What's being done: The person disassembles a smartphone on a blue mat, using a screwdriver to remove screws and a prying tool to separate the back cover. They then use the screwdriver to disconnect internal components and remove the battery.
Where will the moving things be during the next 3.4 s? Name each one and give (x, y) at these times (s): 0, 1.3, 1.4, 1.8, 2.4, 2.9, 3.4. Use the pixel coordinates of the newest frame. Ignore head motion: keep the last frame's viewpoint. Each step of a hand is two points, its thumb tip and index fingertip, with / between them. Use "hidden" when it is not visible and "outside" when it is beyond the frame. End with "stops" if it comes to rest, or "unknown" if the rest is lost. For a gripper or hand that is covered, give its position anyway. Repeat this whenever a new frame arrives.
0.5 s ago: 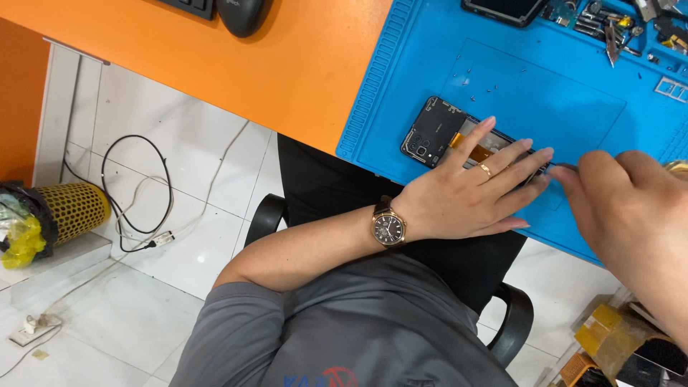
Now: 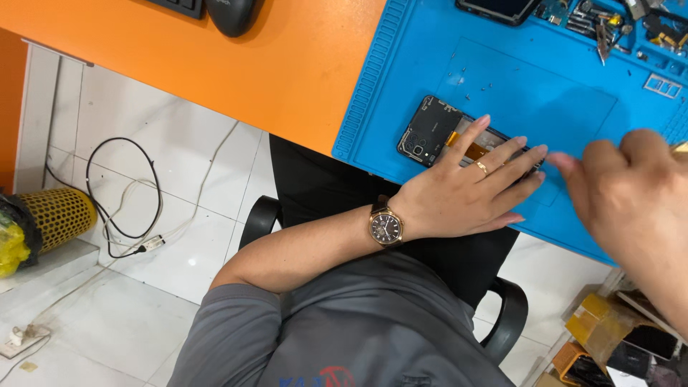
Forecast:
precision screwdriver with gold cap: (681, 149) (674, 147) (672, 153) (670, 145) (661, 149) outside (676, 45)
left hand: (527, 216)/(542, 171) (534, 210)/(550, 178) (534, 210)/(550, 178) (532, 210)/(550, 176) (532, 211)/(550, 177) (536, 211)/(558, 173) (543, 211)/(558, 177)
right hand: (554, 169)/(603, 183) (558, 160)/(607, 187) (557, 164)/(606, 181) (551, 153)/(603, 181) (556, 157)/(599, 190) (569, 167)/(600, 175) (631, 40)/(632, 37)

